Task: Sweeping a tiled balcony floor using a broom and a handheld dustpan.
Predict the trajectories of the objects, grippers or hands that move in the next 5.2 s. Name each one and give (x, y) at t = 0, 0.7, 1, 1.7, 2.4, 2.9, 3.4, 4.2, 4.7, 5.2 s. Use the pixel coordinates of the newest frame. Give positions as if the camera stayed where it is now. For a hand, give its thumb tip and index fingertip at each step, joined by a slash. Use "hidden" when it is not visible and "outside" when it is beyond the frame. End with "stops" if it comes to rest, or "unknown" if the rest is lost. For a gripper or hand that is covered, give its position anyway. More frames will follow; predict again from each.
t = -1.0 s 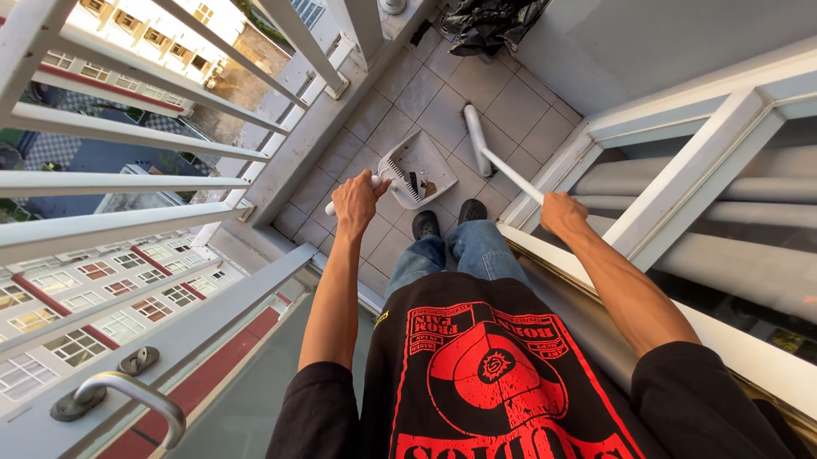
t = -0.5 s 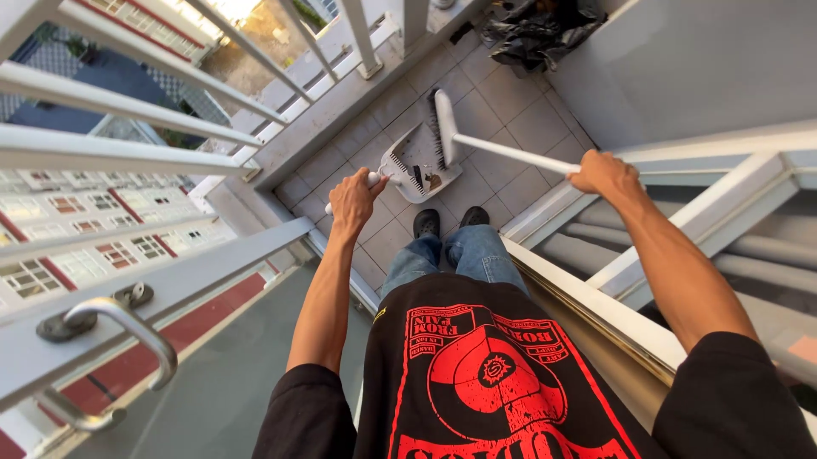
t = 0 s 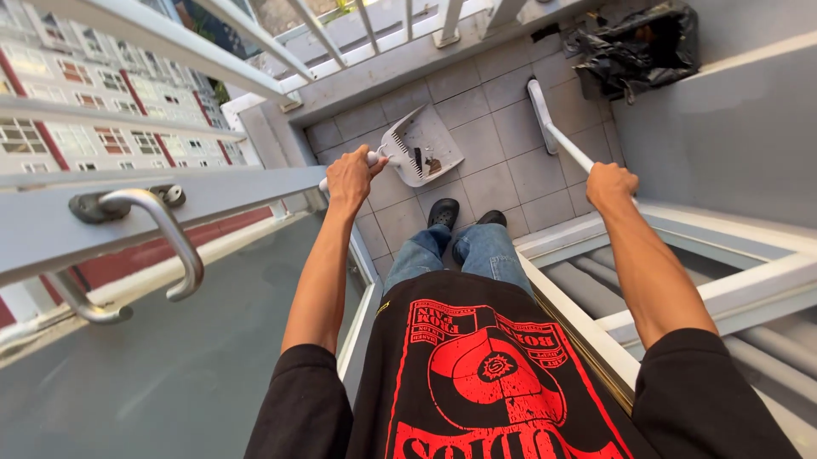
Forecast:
white long-handled broom: (559, 138) (470, 146) (459, 153) (492, 121) (442, 155) (440, 157) (441, 156) (572, 141) (510, 156) (446, 163)
white dustpan with upright handle: (417, 148) (396, 152) (382, 159) (383, 155) (381, 158) (380, 157) (381, 154) (392, 154) (388, 154) (383, 160)
right hand: (595, 185)/(599, 177) (544, 195)/(541, 191) (564, 178)/(556, 158) (556, 167)/(556, 165) (502, 192)/(503, 193) (496, 203)/(497, 202) (491, 208)/(495, 204) (639, 195)/(646, 184) (558, 204)/(558, 200) (536, 197)/(537, 189)

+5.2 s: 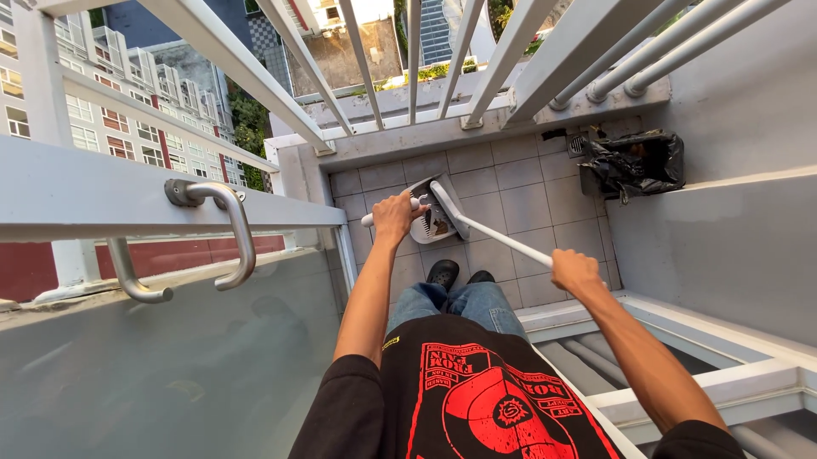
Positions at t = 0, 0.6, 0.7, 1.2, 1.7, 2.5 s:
white long-handled broom: (479, 227) (567, 220) (576, 221) (524, 223) (488, 226) (563, 234)
white dustpan with upright handle: (430, 213) (436, 208) (436, 208) (434, 213) (432, 218) (391, 246)
left hand: (429, 208)/(407, 204) (428, 206)/(407, 203) (429, 206)/(408, 203) (432, 209)/(409, 206) (431, 211)/(407, 210) (367, 248)/(346, 249)
right hand: (559, 271)/(559, 264) (658, 275)/(666, 274) (648, 275)/(650, 266) (579, 275)/(577, 268) (575, 270)/(577, 264) (608, 283)/(616, 268)

